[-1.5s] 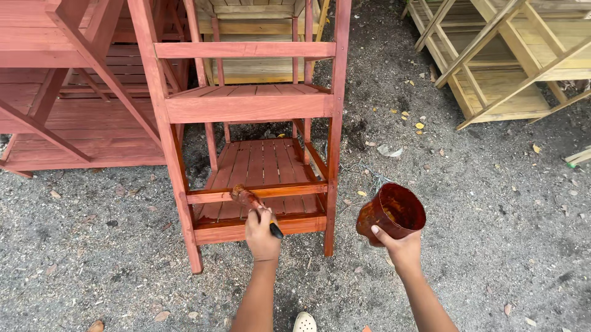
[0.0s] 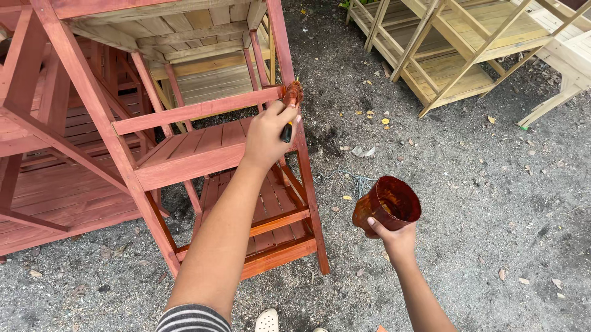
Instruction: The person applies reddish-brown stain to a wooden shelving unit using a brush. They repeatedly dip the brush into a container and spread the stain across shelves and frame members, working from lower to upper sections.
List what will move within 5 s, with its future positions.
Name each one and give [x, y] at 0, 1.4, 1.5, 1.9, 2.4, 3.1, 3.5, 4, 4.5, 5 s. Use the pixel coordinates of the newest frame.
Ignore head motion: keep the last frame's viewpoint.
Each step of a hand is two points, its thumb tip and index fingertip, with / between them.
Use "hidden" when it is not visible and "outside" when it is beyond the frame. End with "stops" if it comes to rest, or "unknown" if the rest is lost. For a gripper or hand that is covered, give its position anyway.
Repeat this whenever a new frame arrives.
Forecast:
paintbrush with black and yellow handle: [290, 109] [186, 178] [214, 168] [290, 149] [178, 179] [135, 190] [213, 169] [290, 141] [257, 113] [237, 119]
cut plastic bottle stain container: [387, 207] [321, 175] [335, 172] [347, 152] [294, 137] [302, 146] [338, 153] [353, 134] [347, 99] [205, 58]
left hand: [296, 124]/[295, 117] [209, 190]/[204, 183] [235, 181]/[230, 170] [303, 163]/[303, 154] [189, 192]/[187, 188] [146, 206]/[141, 194] [231, 178]/[226, 170] [300, 146]/[296, 144] [248, 106]/[252, 111] [246, 104]/[249, 108]
right hand: [370, 221]/[386, 201] [304, 191]/[334, 170] [316, 186]/[343, 166] [330, 164]/[356, 146] [279, 157]/[294, 135] [284, 165]/[303, 143] [321, 168]/[339, 148] [338, 151]/[353, 130] [331, 118]/[352, 92] [193, 78]/[215, 31]

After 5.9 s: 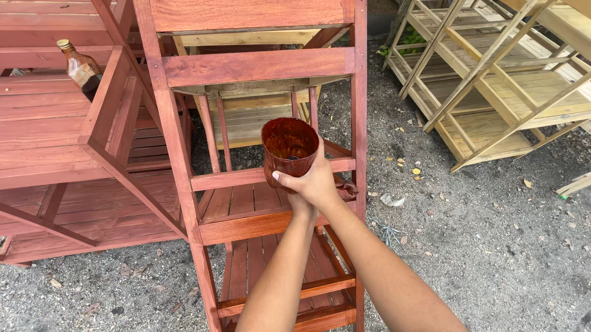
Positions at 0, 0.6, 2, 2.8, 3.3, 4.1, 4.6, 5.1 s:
paintbrush with black and yellow handle: [332, 191] [337, 197] [330, 202] [296, 194] [327, 190] [328, 207] [325, 209] [219, 207]
cut plastic bottle stain container: [290, 152] [291, 151] [288, 159] [337, 142] [372, 147] [328, 153] [319, 152] [322, 150]
left hand: [299, 170]/[298, 158] [300, 170]/[302, 156] [309, 185]/[308, 178] [292, 185]/[297, 188] [327, 198]/[327, 186] [330, 216]/[331, 207] [329, 218]/[327, 212] [225, 214]/[222, 209]
right hand: [275, 174]/[304, 131] [278, 172]/[305, 132] [273, 177]/[301, 136] [326, 155]/[350, 118] [357, 161]/[385, 130] [316, 169]/[338, 128] [309, 169]/[332, 129] [310, 167]/[333, 127]

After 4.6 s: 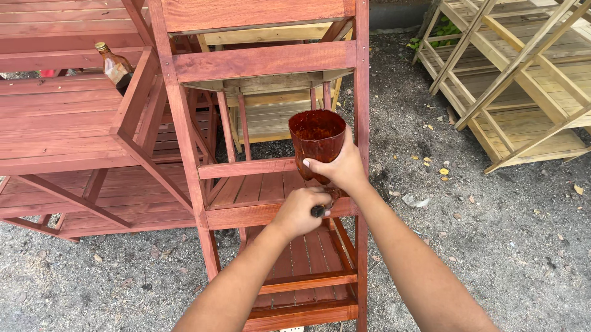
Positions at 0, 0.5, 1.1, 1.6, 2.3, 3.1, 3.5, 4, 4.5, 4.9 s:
paintbrush with black and yellow handle: [323, 202] [222, 196] [285, 192] [252, 188] [241, 188] [232, 190] [231, 198] [241, 194] [227, 188] [227, 171]
cut plastic bottle stain container: [318, 145] [321, 143] [316, 143] [317, 143] [317, 144] [303, 154] stops
left hand: [328, 211]/[325, 206] [228, 203]/[225, 198] [290, 200]/[283, 195] [262, 200]/[256, 192] [246, 185]/[246, 185] [252, 197]/[245, 184] [255, 194]/[249, 189] [261, 194]/[257, 187] [246, 176]/[244, 175] [228, 171]/[230, 166]
right hand: [306, 162]/[333, 122] [307, 160]/[333, 120] [303, 161]/[331, 121] [304, 161]/[329, 120] [300, 159]/[330, 121] [291, 170]/[316, 128] stops

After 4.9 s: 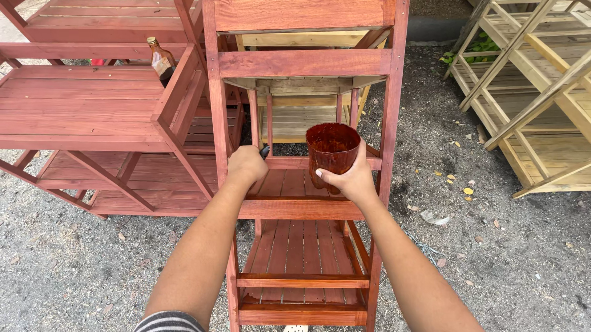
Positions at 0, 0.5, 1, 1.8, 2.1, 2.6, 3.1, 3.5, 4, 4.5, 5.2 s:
paintbrush with black and yellow handle: [256, 166] [280, 184] [368, 187] [344, 234] [268, 230] [280, 246] [403, 188] [388, 271] outside outside outside
cut plastic bottle stain container: [332, 156] [344, 156] [455, 183] [476, 252] [426, 271] [426, 298] [487, 320] [488, 330] outside outside outside
left hand: [257, 166]/[259, 162] [288, 172]/[286, 170] [381, 185]/[373, 182] [332, 249]/[339, 252] [254, 254]/[261, 252] [274, 260]/[281, 257] [403, 205]/[416, 203] [391, 290]/[400, 287] outside outside outside
right hand: [318, 173]/[345, 134] [330, 169]/[357, 135] [438, 195]/[471, 169] [460, 259]/[494, 239] [408, 278]/[444, 261] [406, 303]/[446, 286] [466, 326]/[507, 310] outside/[505, 317] outside/[488, 331] outside/[462, 328] outside

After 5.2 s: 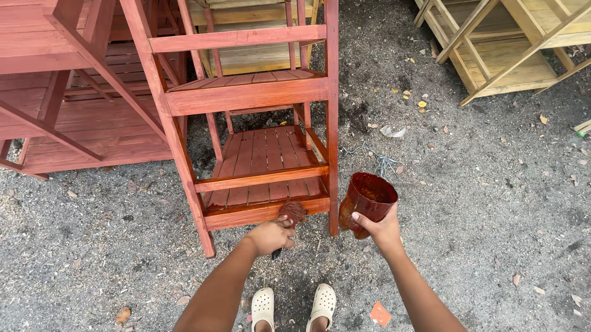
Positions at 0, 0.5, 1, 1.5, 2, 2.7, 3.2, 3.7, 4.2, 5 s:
paintbrush with black and yellow handle: [285, 227] [219, 233] [144, 220] [200, 234] [198, 217] [197, 223] [175, 274] [238, 249] [235, 268] [244, 265]
cut plastic bottle stain container: [368, 204] [310, 207] [257, 216] [228, 232] [238, 223] [234, 226] [276, 237] [287, 233] [277, 233] [283, 228]
left hand: [283, 244]/[288, 247] [214, 252]/[222, 252] [152, 227]/[144, 224] [204, 246]/[207, 234] [204, 216]/[195, 213] [197, 220]/[188, 220] [174, 274]/[169, 276] [250, 259]/[247, 253] [251, 272]/[245, 264] [260, 269]/[257, 263]
right hand: [355, 216]/[379, 191] [297, 221]/[321, 193] [246, 237]/[271, 196] [214, 259]/[231, 206] [226, 252]/[249, 203] [227, 253]/[243, 203] [271, 261]/[282, 220] [283, 255]/[290, 216] [275, 258]/[287, 207] [278, 249]/[291, 212]

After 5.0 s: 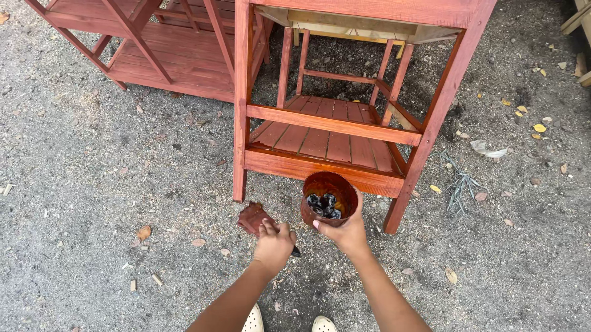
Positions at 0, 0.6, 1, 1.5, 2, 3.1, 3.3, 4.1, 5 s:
paintbrush with black and yellow handle: [267, 230] [256, 204] [258, 199] [258, 201] [262, 197] [192, 189] [216, 191] [220, 230] [226, 226]
cut plastic bottle stain container: [329, 200] [335, 196] [334, 195] [334, 195] [331, 195] [293, 192] [285, 190] [269, 210] [286, 203]
left hand: [283, 241]/[282, 233] [261, 218]/[263, 211] [270, 209]/[270, 201] [267, 211]/[268, 203] [270, 208]/[272, 202] [192, 188]/[190, 191] [217, 191]/[214, 194] [226, 234]/[223, 236] [230, 238]/[229, 235]
right hand: [315, 223]/[345, 185] [321, 215]/[352, 180] [321, 214]/[351, 179] [321, 215]/[353, 180] [317, 214]/[350, 179] [277, 210]/[316, 176] [268, 207]/[308, 174] [257, 231]/[290, 193] [267, 218]/[307, 192]

